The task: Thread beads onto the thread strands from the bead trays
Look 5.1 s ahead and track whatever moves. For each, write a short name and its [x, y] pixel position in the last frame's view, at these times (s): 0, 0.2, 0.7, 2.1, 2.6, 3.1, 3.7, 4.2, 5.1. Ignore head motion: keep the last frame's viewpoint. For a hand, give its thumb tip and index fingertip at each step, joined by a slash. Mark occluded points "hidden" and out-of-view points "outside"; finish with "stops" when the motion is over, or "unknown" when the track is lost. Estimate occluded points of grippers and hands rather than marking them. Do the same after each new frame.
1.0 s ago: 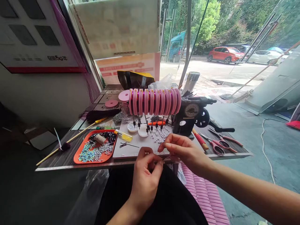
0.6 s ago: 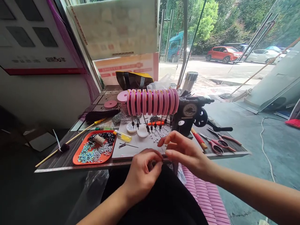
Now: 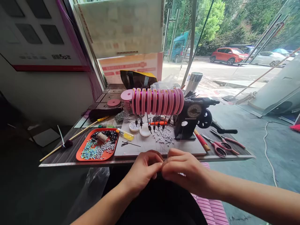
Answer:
thread strand with small beaded piece: [163, 163] [161, 157] [164, 166] [163, 165] [161, 155] [163, 164] [160, 159] [161, 163] [160, 168]
left hand: [167, 165]/[165, 170] [160, 162]/[165, 162] [164, 167]/[163, 168] [164, 166]/[162, 166] [156, 167]/[166, 166] [162, 166]/[161, 169] [160, 165]/[163, 170] [163, 167]/[162, 171] [162, 170]/[162, 172]
right hand: [165, 172]/[164, 179] [164, 150]/[165, 154] [167, 178]/[163, 178] [165, 178]/[162, 179] [158, 148]/[160, 152] [162, 178]/[161, 179] [159, 158]/[158, 159] [159, 175]/[160, 182] [163, 179]/[160, 179]

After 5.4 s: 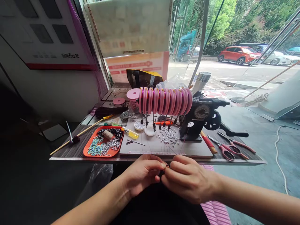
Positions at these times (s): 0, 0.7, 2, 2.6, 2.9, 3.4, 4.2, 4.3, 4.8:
thread strand with small beaded piece: [167, 166] [161, 163] [158, 159] [160, 157] [161, 156] [167, 169] [162, 156] [166, 160] [176, 176]
left hand: [166, 168]/[166, 168] [164, 164]/[165, 170] [162, 159]/[163, 167] [159, 162]/[164, 160] [162, 165]/[168, 168] [166, 170]/[165, 172] [162, 168]/[170, 167] [164, 169]/[172, 170] [177, 176]/[173, 174]
right hand: [167, 181]/[163, 180] [161, 172]/[163, 180] [160, 158]/[162, 159] [156, 152]/[159, 153] [158, 152]/[161, 152] [168, 182]/[165, 181] [157, 152]/[161, 155] [157, 152]/[162, 155] [186, 189]/[176, 187]

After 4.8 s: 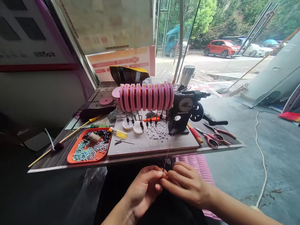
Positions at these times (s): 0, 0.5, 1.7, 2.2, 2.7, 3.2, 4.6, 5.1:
thread strand with small beaded piece: [164, 173] [166, 174] [169, 174] [168, 174] [166, 176] [165, 177] [165, 173] [165, 166]
left hand: [164, 173]/[161, 171] [168, 174]/[166, 179] [170, 177]/[169, 180] [168, 174]/[168, 181] [164, 183]/[167, 181] [165, 184]/[167, 182] [168, 174]/[166, 176] [167, 166]/[165, 174]
right hand: [172, 184]/[164, 184] [169, 185]/[171, 191] [179, 179]/[172, 181] [172, 170]/[172, 174] [166, 168]/[169, 174] [164, 171]/[166, 176] [177, 152]/[175, 162] [175, 152]/[174, 162]

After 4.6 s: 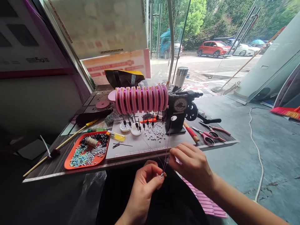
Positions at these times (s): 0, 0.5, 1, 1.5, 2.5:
thin metal needle rod: [125, 145] [125, 145] [125, 145] [125, 145] [140, 180]
thread strand with small beaded piece: [163, 174] [162, 167] [143, 172] [130, 177] [133, 181]
left hand: [165, 174]/[163, 176] [164, 166]/[163, 174] [147, 174]/[142, 184] [135, 175]/[129, 185] [136, 173]/[135, 174]
right hand: [173, 152]/[172, 162] [171, 152]/[171, 162] [154, 162]/[152, 166] [132, 156]/[132, 154] [147, 177]/[145, 181]

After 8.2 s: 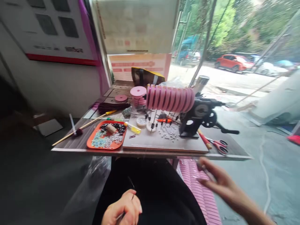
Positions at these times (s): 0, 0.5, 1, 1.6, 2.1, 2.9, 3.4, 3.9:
pink-handled scissors: [217, 145] [217, 145] [217, 145] [217, 145] [217, 145] [217, 145] [198, 173] [171, 210]
red-handled pliers: [206, 172] [239, 141] [231, 142] stops
cardboard spool of red thread: [205, 140] [205, 140] [178, 163] [145, 164] [145, 164] [209, 144] [212, 145] [212, 145]
thin metal needle rod: hidden hidden [136, 200] hidden hidden hidden [128, 188] [138, 203]
thread strand with small beaded piece: hidden hidden [139, 190] [140, 179] [144, 179] [138, 183] [134, 185] [140, 189]
right hand: [199, 176]/[194, 168] [213, 136]/[210, 136] [187, 174]/[176, 157] [139, 153]/[147, 166] [141, 154]/[149, 164] [207, 147]/[203, 142] unknown

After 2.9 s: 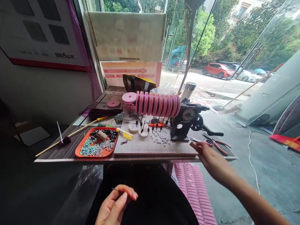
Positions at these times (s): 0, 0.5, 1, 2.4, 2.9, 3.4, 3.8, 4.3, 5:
pink-handled scissors: [203, 142] [186, 174] [159, 222] [152, 210] [190, 167] [208, 145] stops
thin metal needle rod: hidden [116, 202] [125, 218] [123, 221] [124, 214] [132, 182] [136, 178] [142, 173] [147, 194]
thread strand with small beaded piece: [126, 195] [122, 198] [127, 202] [129, 204] [128, 205] [136, 184] [140, 182] [146, 172] [154, 192]

